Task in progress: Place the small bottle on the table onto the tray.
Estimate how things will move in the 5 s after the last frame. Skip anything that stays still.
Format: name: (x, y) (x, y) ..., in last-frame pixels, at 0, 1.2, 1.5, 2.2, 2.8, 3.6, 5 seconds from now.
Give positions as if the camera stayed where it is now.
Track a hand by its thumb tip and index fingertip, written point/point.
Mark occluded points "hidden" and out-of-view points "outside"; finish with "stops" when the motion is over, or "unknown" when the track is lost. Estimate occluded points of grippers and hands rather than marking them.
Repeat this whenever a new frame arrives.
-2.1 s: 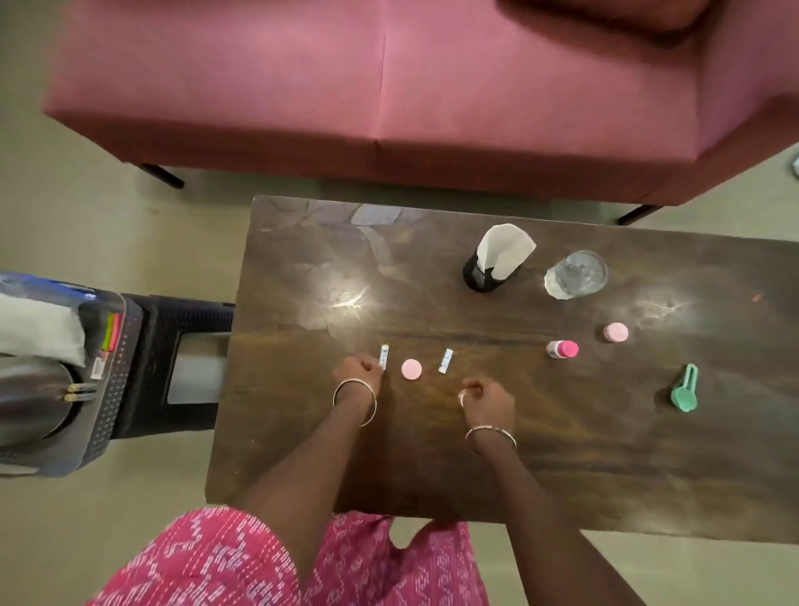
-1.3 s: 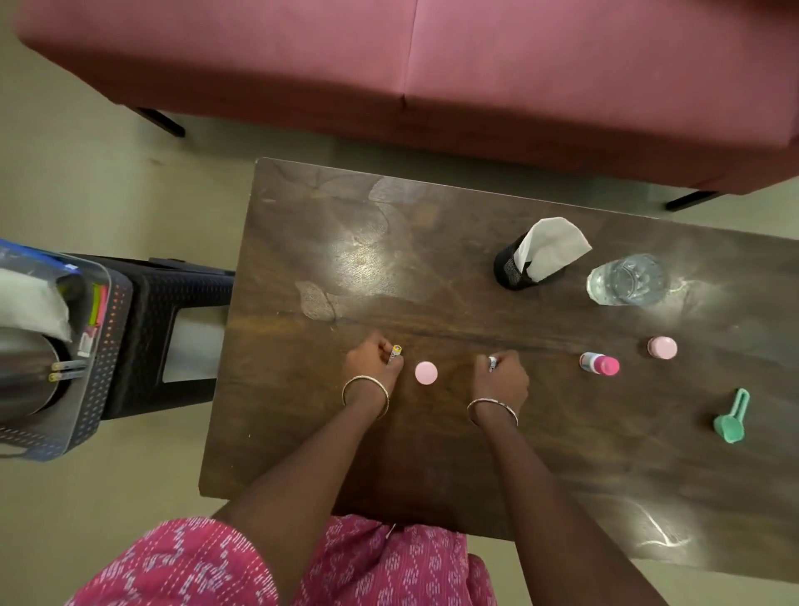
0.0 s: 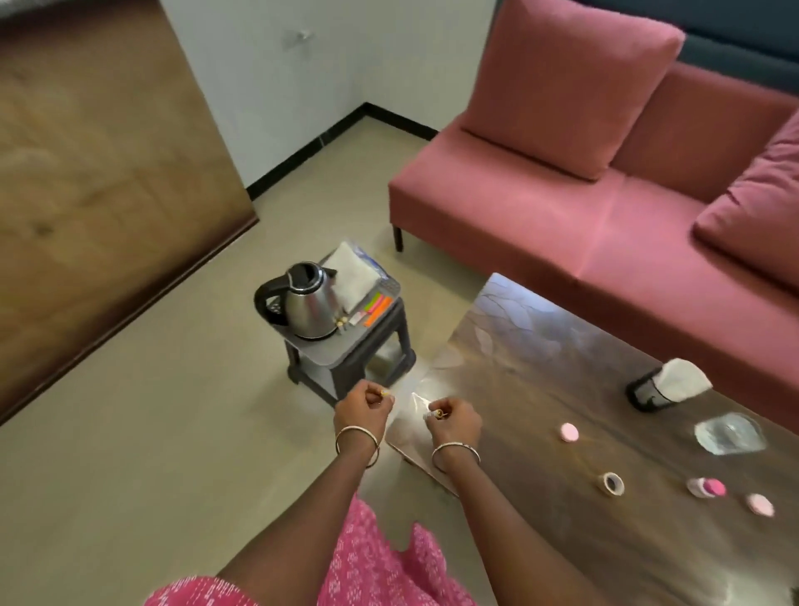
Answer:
small white battery-like tube with gold top: (386, 394) (343, 330) (343, 330) (341, 329) (342, 327) (344, 334) (342, 328)
small white battery-like tube with gold top: (438, 412) (351, 318) (348, 319) stops
left hand: (393, 398)/(386, 399) (346, 332)/(343, 328) (345, 331)/(344, 327) (343, 331)/(340, 327) (344, 331)/(341, 328) (344, 341)/(343, 335) (387, 335)/(389, 331)
right hand: (432, 421)/(429, 411) (352, 323)/(355, 311) (349, 323)/(353, 310) (350, 326)/(353, 310) (352, 324)/(352, 308) (359, 324)/(357, 313) (423, 347)/(420, 344)

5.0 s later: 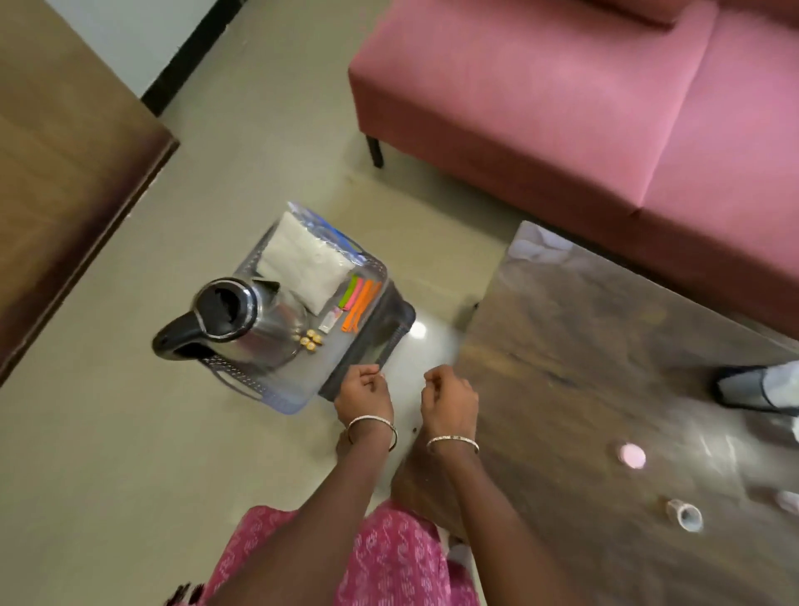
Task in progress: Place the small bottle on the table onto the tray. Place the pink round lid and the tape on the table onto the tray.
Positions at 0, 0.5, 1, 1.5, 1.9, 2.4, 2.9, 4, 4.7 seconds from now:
pale pink round lid: (633, 456) (633, 456) (633, 456) (630, 461) (588, 457) (419, 437) (276, 392) (312, 361) (320, 358)
small tape roll: (687, 515) (687, 515) (687, 515) (692, 512) (653, 495) (483, 457) (340, 396) (334, 337) (335, 338)
left hand: (377, 378)/(378, 370) (581, 473)/(585, 469) (647, 482)/(646, 450) (634, 471)/(636, 449) (597, 472)/(587, 445) (427, 452)/(419, 425) (283, 403)/(273, 385) (321, 359)/(310, 363) (329, 368)/(318, 367)
right hand: (432, 385)/(428, 377) (646, 499)/(638, 490) (711, 547)/(725, 527) (676, 514)/(694, 510) (641, 505)/(658, 491) (468, 469)/(486, 458) (331, 407)/(340, 388) (337, 340)/(342, 324) (341, 338)/(343, 321)

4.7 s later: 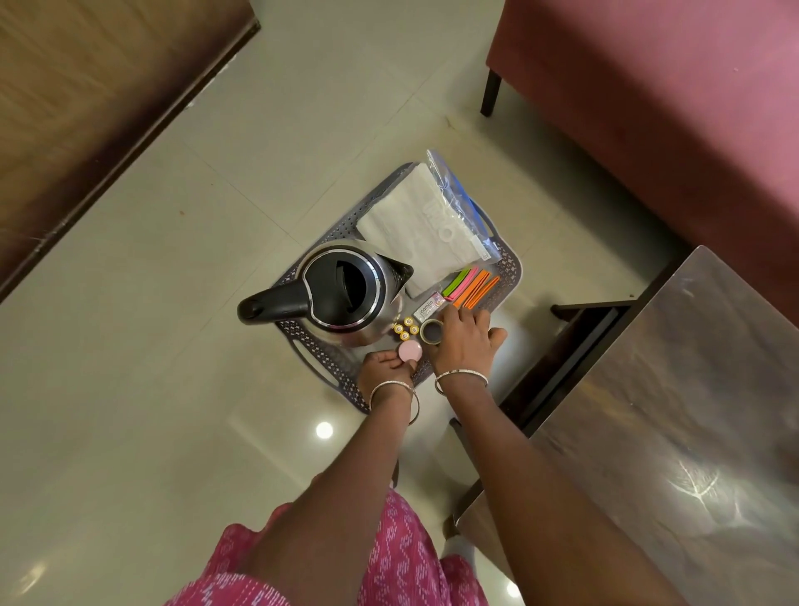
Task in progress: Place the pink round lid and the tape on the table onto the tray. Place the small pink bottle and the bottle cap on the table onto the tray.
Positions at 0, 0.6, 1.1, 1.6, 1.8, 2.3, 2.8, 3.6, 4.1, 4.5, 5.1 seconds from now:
small bottle with bright pink cap: outside outside outside outside outside outside outside outside outside outside (332, 398)
pale pink bottle cap: outside outside outside outside outside outside outside outside outside outside (418, 403)
left hand: (416, 365)/(401, 359) (399, 373)/(399, 363) (557, 473)/(568, 466) outside outside outside outside outside outside outside (341, 419)/(327, 401)
right hand: (441, 335)/(447, 315) (474, 371)/(478, 346) (623, 524)/(619, 516) outside outside outside outside outside outside outside (401, 427)/(419, 400)

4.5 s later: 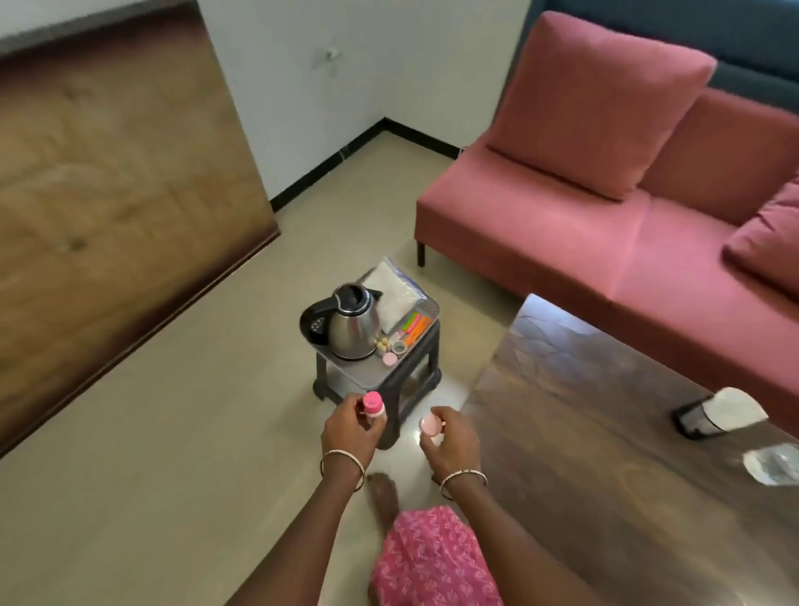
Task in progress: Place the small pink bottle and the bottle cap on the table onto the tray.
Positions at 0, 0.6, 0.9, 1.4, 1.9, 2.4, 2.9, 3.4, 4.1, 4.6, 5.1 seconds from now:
small bottle with bright pink cap: (372, 405) (350, 343) (357, 351) (348, 354) (347, 359) (346, 361) (359, 360) (379, 367) stops
pale pink bottle cap: (431, 425) (391, 356) (381, 361) (370, 356) stops
left hand: (386, 414)/(371, 410) (355, 348)/(348, 343) (361, 354)/(356, 344) (349, 358)/(347, 348) (347, 363)/(347, 353) (347, 366)/(346, 356) (358, 367)/(358, 356) (377, 375)/(375, 364) (379, 371)/(375, 359) (351, 359)/(363, 354) (416, 370)/(422, 369)
right hand: (421, 434)/(429, 416) (384, 360)/(391, 349) (376, 360)/(384, 353) (377, 355)/(377, 358) (370, 380)/(370, 373) (366, 379)/(368, 378) (374, 373)/(373, 373) (394, 394)/(387, 401) (388, 407)/(386, 399) (394, 388)/(389, 385) (479, 427)/(476, 423)

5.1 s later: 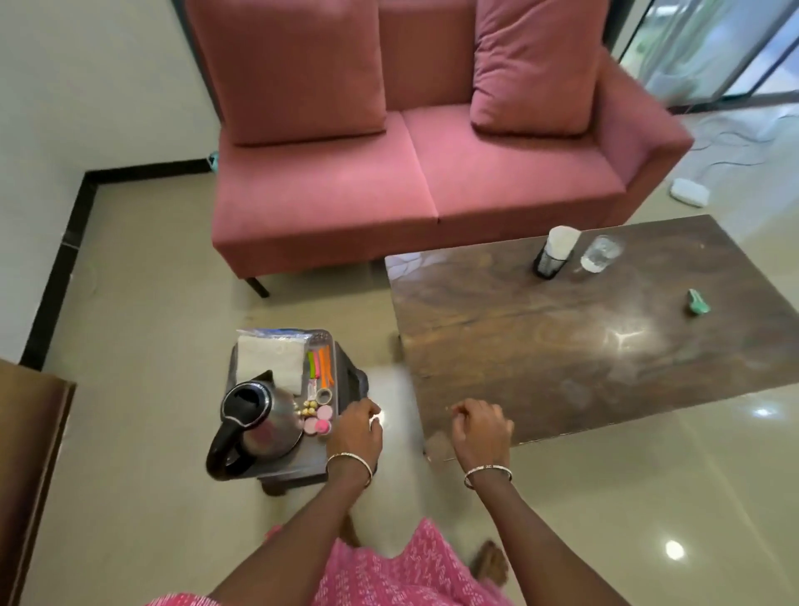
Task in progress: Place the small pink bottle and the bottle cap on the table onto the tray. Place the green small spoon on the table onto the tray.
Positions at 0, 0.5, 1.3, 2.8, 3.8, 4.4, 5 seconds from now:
small green measuring spoon: (698, 304) (698, 304) (698, 304) (696, 309) (720, 365) (608, 436) (439, 422)
left hand: (375, 418)/(378, 412) (598, 416)/(598, 413) (767, 336)/(764, 335) (708, 302)/(703, 300) (724, 368)/(720, 366) (621, 472)/(620, 460) (443, 451)/(442, 441)
right hand: (461, 416)/(455, 413) (702, 440)/(689, 432) outside (711, 306)/(700, 302) (742, 368)/(743, 372) (633, 419)/(627, 420) (453, 407)/(449, 405)

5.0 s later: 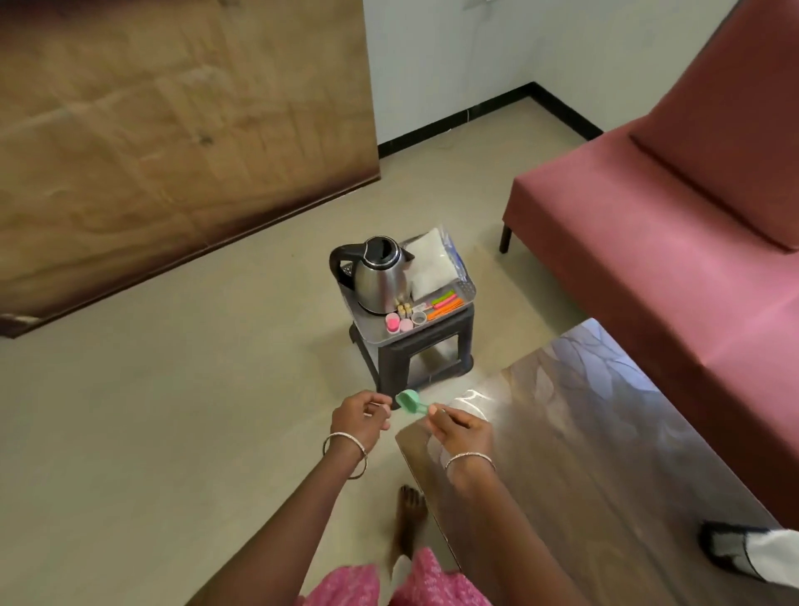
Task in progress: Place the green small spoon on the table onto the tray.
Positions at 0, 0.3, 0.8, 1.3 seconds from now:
small green measuring spoon: (412, 402) (406, 340) (370, 302) (359, 299)
left hand: (383, 409)/(391, 405) (372, 370)/(378, 367) (342, 333)/(349, 330) (332, 331)/(339, 327)
right hand: (429, 409)/(432, 407) (416, 357)/(420, 356) (379, 323)/(384, 319) (367, 321)/(374, 325)

